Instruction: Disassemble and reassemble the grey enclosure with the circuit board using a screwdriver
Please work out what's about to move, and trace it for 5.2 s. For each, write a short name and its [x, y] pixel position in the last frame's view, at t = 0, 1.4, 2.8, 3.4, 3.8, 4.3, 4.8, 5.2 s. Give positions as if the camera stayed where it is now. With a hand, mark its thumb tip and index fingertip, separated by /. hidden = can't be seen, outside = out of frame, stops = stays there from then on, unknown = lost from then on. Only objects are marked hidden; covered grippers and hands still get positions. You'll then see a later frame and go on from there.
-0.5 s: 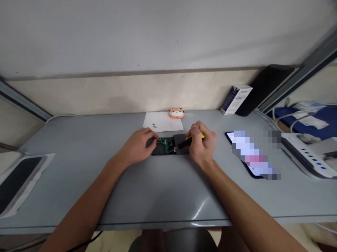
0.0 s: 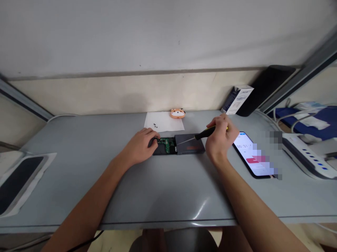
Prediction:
black and yellow screwdriver: [204, 134] [171, 126] [168, 131] [164, 126] [163, 121] [155, 118] [157, 119] [159, 121]
left hand: [154, 140]/[160, 141] [151, 137]/[155, 141] [150, 138]/[154, 142] [150, 138]/[154, 141] [151, 137]/[154, 141] [150, 139]/[152, 143] stops
right hand: [220, 115]/[210, 130] [174, 111]/[176, 124] [174, 117]/[175, 128] [165, 114]/[168, 117] [170, 104]/[164, 109] [156, 97]/[155, 109] [163, 95]/[157, 108] [161, 99]/[164, 107]

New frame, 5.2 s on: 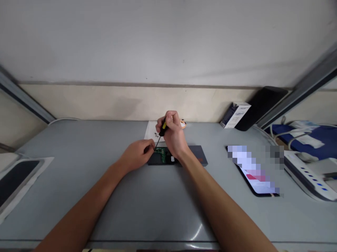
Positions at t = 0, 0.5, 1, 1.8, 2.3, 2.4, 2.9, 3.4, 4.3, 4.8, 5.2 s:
right hand: [166, 111]/[168, 119] [165, 112]/[168, 121] [159, 109]/[163, 118] [170, 105]/[163, 117] [165, 106]/[163, 116] [161, 110]/[165, 118] [162, 110]/[166, 119] [174, 103]/[167, 122] [174, 101]/[164, 123] [173, 102]/[166, 123] [171, 103]/[168, 122]

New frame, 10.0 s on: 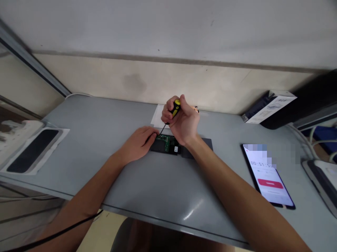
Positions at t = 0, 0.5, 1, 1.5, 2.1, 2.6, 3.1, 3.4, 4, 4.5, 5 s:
black and yellow screwdriver: [173, 113] [171, 114] [170, 115] [172, 114] [165, 120] [184, 106] [188, 104] [271, 89] [234, 118] [209, 128] [211, 132]
green circuit board: [169, 143] [169, 143] [169, 143] [169, 143] [169, 143] [169, 143] [169, 143] [169, 143] [169, 143] [172, 142] [177, 147]
tiny black screw: hidden hidden hidden hidden hidden [165, 137] [163, 137] [168, 133] [176, 127] [183, 122] [183, 122]
left hand: [156, 134]/[160, 136] [156, 134]/[159, 137] [157, 134]/[158, 136] [156, 134]/[159, 136] [156, 132]/[158, 136] [165, 140]/[164, 135] [163, 137]/[164, 137] [157, 131]/[160, 134] [187, 117]/[184, 120] [174, 153]/[182, 136] [180, 159]/[191, 139]
right hand: [182, 87]/[174, 110] [182, 84]/[173, 110] [185, 83]/[173, 111] [185, 81]/[175, 108] [164, 91]/[165, 117] [194, 73]/[190, 100] [214, 56]/[199, 94] outside/[290, 85] [253, 102]/[227, 119] [197, 124]/[195, 130] [194, 132]/[193, 135]

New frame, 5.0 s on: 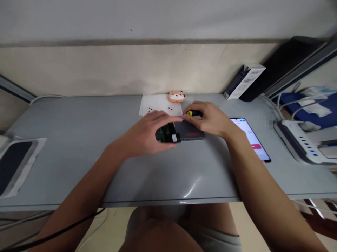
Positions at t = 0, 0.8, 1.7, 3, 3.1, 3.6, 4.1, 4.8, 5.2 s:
black and yellow screwdriver: [197, 113] [192, 117] [191, 114] [192, 114] [192, 114] [190, 114] [194, 114] stops
green circuit board: [168, 133] [172, 154] [173, 151] stops
left hand: [173, 144]/[181, 123] [177, 147]/[178, 138] [147, 117]/[143, 125] [150, 114]/[150, 121] [141, 110]/[140, 118] [143, 115]/[138, 124] [144, 119]/[142, 122] [143, 118]/[141, 123] [142, 117]/[141, 122]
right hand: [182, 116]/[182, 120] [177, 122]/[177, 120] [177, 115]/[177, 118] [180, 112]/[179, 117] stops

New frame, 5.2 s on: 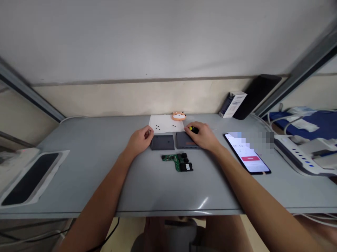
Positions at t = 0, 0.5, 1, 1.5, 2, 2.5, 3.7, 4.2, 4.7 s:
black and yellow screwdriver: [196, 130] [196, 130] [192, 132] [198, 125] [204, 169] [184, 136] [187, 142] [216, 117] [197, 119]
green circuit board: [180, 162] [180, 162] [180, 162] [180, 162] [181, 162] [168, 136] [170, 141] stops
left hand: [152, 132]/[151, 136] [153, 132]/[152, 136] [153, 131]/[151, 135] [153, 132]/[152, 137] [151, 129]/[152, 131] [151, 137]/[156, 131] [154, 139]/[160, 131] [157, 136]/[162, 130] [173, 149]/[175, 135]
right hand: [185, 128]/[185, 132] [186, 128]/[186, 132] [182, 131]/[181, 133] [188, 124]/[187, 127] [187, 174]/[184, 160] [172, 143]/[172, 135] [173, 148]/[172, 139] [209, 103]/[199, 108] [195, 110]/[194, 121]

